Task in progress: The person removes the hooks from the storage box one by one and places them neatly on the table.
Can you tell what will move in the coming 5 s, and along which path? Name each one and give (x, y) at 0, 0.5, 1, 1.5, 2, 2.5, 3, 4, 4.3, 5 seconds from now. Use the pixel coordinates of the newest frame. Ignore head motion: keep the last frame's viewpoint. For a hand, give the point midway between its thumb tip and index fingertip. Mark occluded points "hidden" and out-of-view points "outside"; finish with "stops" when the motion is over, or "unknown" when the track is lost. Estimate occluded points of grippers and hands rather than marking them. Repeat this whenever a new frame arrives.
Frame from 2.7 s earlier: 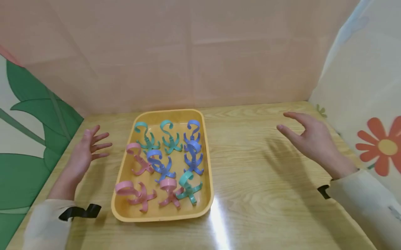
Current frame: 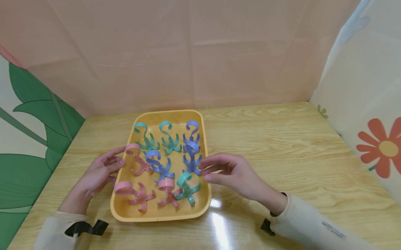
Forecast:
teal plastic hook: (187, 188) (187, 188) (186, 189) (187, 192) (188, 193) (188, 189) (194, 179) (224, 156) (229, 147) (228, 133)
right hand: (211, 171) (196, 174) (190, 179) (191, 183) (192, 185) (193, 182) (202, 172) (234, 145) (239, 135) (236, 119)

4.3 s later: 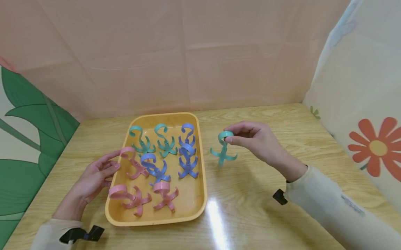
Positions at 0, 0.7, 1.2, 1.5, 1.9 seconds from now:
teal plastic hook: (224, 149) (223, 134) (219, 128) (218, 126) (216, 125)
right hand: (233, 136) (230, 120) (225, 114) (224, 110) (222, 110)

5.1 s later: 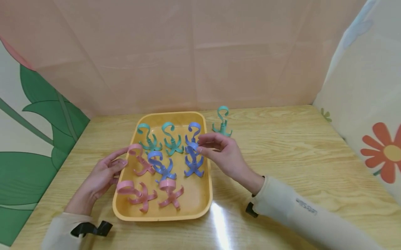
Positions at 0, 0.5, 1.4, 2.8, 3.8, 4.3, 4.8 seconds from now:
blue plastic hook: (194, 161) (193, 163) (193, 163) (196, 155) (225, 150) (245, 140) (251, 133)
right hand: (205, 145) (199, 148) (198, 150) (206, 143) (239, 136) (259, 126) (263, 118)

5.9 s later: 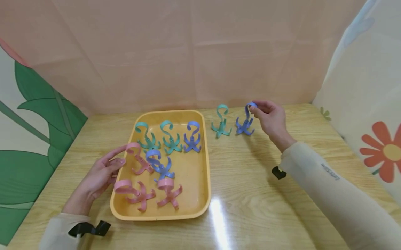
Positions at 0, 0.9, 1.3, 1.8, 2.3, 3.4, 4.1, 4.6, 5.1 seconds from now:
right hand: (258, 104) (256, 104) (256, 103) (260, 102) (260, 101) (216, 128) (205, 124) stops

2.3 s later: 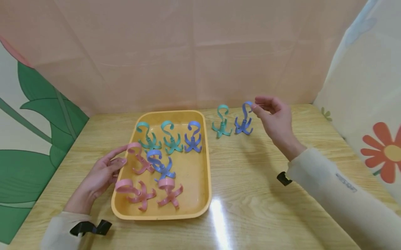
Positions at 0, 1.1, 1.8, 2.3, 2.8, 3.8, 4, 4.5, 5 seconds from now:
right hand: (261, 102) (217, 128) (205, 124) (203, 123) (203, 125) (202, 126) (202, 126) (203, 125) (213, 123)

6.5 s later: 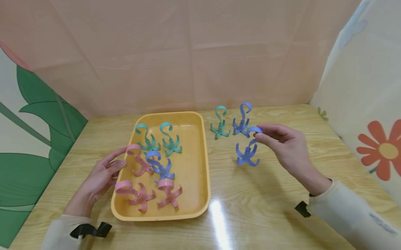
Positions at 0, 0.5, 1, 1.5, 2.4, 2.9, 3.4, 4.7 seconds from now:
blue plastic hook: (249, 149) (264, 144) (274, 135) (271, 126) (265, 122) stops
right hand: (265, 132) (281, 128) (291, 119) (287, 112) (280, 108) (280, 106) (281, 108) (283, 108)

